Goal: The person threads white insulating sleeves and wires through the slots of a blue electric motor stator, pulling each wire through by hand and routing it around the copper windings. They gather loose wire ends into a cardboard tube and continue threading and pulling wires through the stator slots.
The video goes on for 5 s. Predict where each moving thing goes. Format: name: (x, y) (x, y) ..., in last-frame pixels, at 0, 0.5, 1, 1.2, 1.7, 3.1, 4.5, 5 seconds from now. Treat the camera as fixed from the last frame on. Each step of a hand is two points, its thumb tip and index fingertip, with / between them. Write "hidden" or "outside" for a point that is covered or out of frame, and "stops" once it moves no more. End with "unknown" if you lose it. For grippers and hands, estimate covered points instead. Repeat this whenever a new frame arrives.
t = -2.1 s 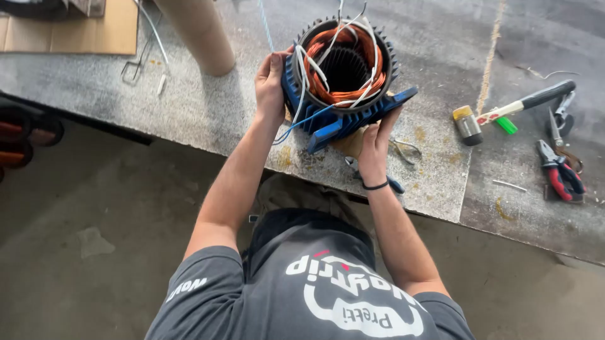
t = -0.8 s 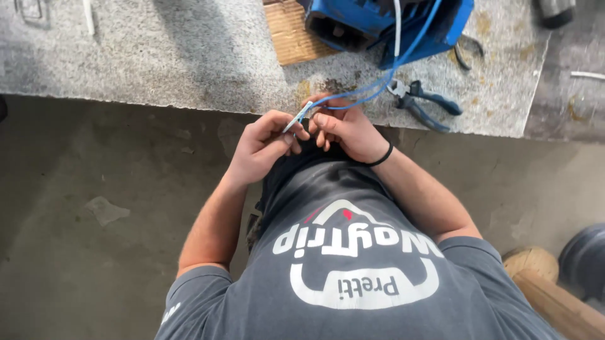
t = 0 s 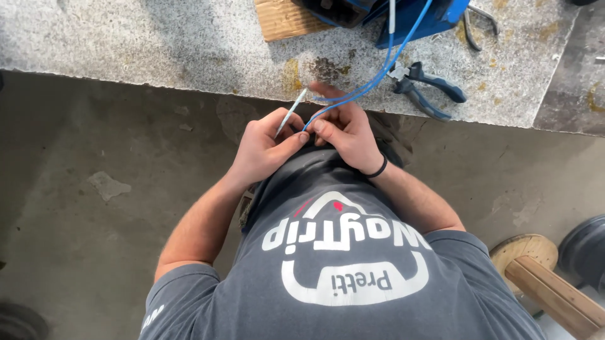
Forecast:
long white insulating sleeve: (291, 111) (296, 138) (291, 150) (300, 140) (316, 144) (315, 147) (317, 147) (324, 146)
long blue lead wire: (383, 76) (390, 89) (388, 90) (393, 90) (449, 123) (426, 110) (444, 120) (428, 109)
left hand: (305, 137)/(300, 133) (311, 158)/(305, 150) (304, 157)/(305, 150) (309, 154)/(308, 144) (304, 155)/(311, 145) (305, 156)/(322, 145) (316, 156)/(322, 143) (324, 155)/(328, 139)
right hand: (317, 123)/(312, 94) (319, 141)/(310, 133) (324, 155)/(322, 148) (324, 152)/(322, 137) (387, 135)/(376, 117) (334, 150)/(334, 141) (364, 132)/(367, 125) (351, 136)/(354, 130)

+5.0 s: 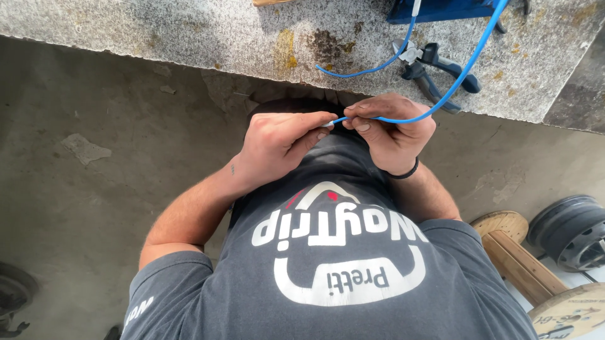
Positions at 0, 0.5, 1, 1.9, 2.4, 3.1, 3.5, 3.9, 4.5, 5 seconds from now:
long blue lead wire: (452, 91) (446, 83) (458, 90) (457, 89) (469, 91) (439, 82) (450, 78) (455, 73) (457, 39) (439, 32)
left hand: (326, 135)/(331, 117) (325, 134)/(328, 119) (328, 140)/(338, 122) (325, 130)/(325, 114) (318, 127)/(316, 113) (323, 129)/(322, 113) (323, 128)/(325, 116) (324, 126)/(326, 111) (314, 125)/(317, 111) (314, 126)/(317, 108)
right hand: (357, 115)/(361, 109) (363, 120)/(371, 109) (382, 124)/(375, 109) (352, 118)/(352, 112) (360, 109)/(363, 103) (361, 112)/(369, 103) (369, 107)/(367, 104) (367, 112)/(362, 104) (353, 101)/(344, 97) (336, 100)/(338, 97)

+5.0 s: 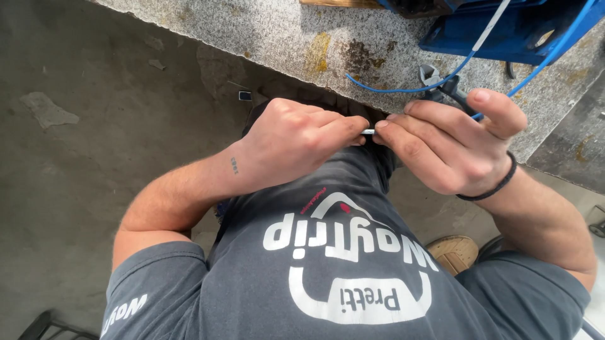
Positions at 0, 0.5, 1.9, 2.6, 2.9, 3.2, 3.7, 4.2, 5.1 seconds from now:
long white insulating sleeve: (367, 132) (367, 134) (347, 133) (363, 128) (381, 127) (393, 140) (390, 142) (392, 142) (425, 136)
long blue lead wire: (518, 88) (520, 87) (551, 114) (541, 83) (558, 48) (557, 41) (543, 55) (552, 57) (443, 120)
left hand: (351, 140)/(359, 123) (350, 141)/(361, 126) (268, 153)/(271, 141) (336, 146)/(345, 129) (369, 140)/(375, 124) (386, 155)/(388, 145) (385, 157)/(377, 153) (384, 154)/(389, 143) (422, 152)/(419, 144)
right hand: (389, 124)/(391, 120) (397, 122)/(393, 119) (432, 125)/(430, 123) (459, 104)/(440, 104) (449, 99)/(431, 102) (453, 105)/(430, 103) (436, 118)/(419, 105) (439, 116)/(430, 107) (478, 101)/(463, 90)

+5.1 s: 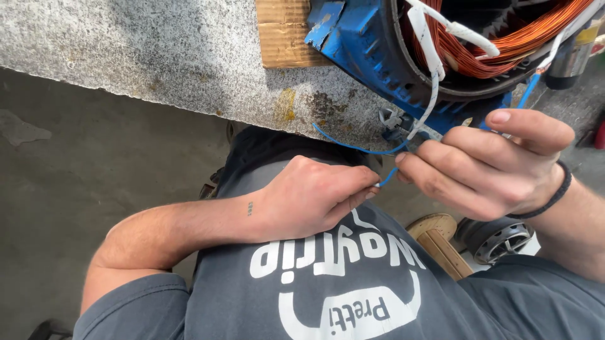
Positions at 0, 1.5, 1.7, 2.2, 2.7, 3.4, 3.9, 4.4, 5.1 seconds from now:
long white insulating sleeve: (377, 185) (370, 174) (355, 172) (323, 168) (362, 157) (411, 142) (385, 113) (412, 53) (446, 28)
long blue lead wire: (389, 177) (377, 174) (520, 111) (439, 136) (466, 130) (290, 191) (250, 192) (220, 171) (277, 148)
left hand: (374, 202)/(372, 192) (367, 184)/(369, 174) (375, 183)/(366, 180) (276, 192)/(286, 176) (295, 201)/(299, 200) (261, 217)/(256, 213) (227, 228)/(202, 223) (178, 251)/(150, 239) (279, 97)/outside
right hand: (422, 159)/(407, 147) (407, 165)/(391, 155) (411, 166)/(396, 153) (422, 186)/(454, 172) (369, 168)/(351, 159) (449, 134)/(392, 146) (410, 111)/(352, 130) (469, 40)/(396, 56) (404, 99)/outside

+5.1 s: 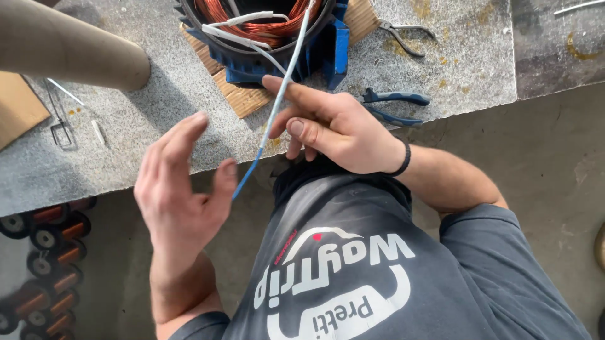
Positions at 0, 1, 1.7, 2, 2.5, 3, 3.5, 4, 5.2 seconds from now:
long white insulating sleeve: (286, 80) outside outside outside outside outside (358, 18) (361, 23) (370, 33)
long blue lead wire: (246, 178) (223, 88) (230, 48) (246, 111) (246, 120) (246, 129) (327, 110) (329, 106) (343, 100)
left hand: (231, 156)/(199, 119) outside outside outside outside (335, 15)/outside (332, 117)/(326, 110) (330, 113)/(323, 118) (345, 100)/(339, 101)
right hand: (292, 120)/(268, 74) outside outside outside outside outside (353, 85)/(320, 97) (360, 38)/(337, 66) (395, 2)/(371, 10)

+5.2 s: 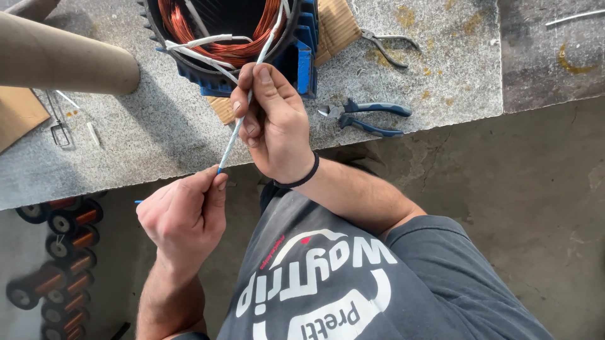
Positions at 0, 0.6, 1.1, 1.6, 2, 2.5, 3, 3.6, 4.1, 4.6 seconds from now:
long white insulating sleeve: (247, 102) (232, 96) (259, 52) (274, 43) (217, 79) (223, 90) (214, 88) (217, 94) (248, 98) (252, 101)
long blue lead wire: (220, 171) (201, 162) (64, 187) (196, 159) (162, 139) (0, 169) outside outside (189, 195) (207, 169)
left hand: (223, 171)/(215, 173) (208, 160)/(200, 155) (196, 155)/(180, 157) (189, 166)/(180, 156) (159, 150)/(150, 141) (183, 134)/(171, 122) (168, 137)/(157, 124) (178, 146)/(158, 144) (216, 174)/(205, 179) (211, 171)/(196, 179)
right hand: (268, 69)/(244, 79) (253, 83)/(206, 77) (199, 154)/(195, 137) (215, 154)/(225, 127) (279, 67)/(253, 32) (268, 54)/(269, 37) (270, 49)/(254, 28) (268, 46)/(262, 38) (233, 131)/(206, 150) (253, 95)/(234, 130)

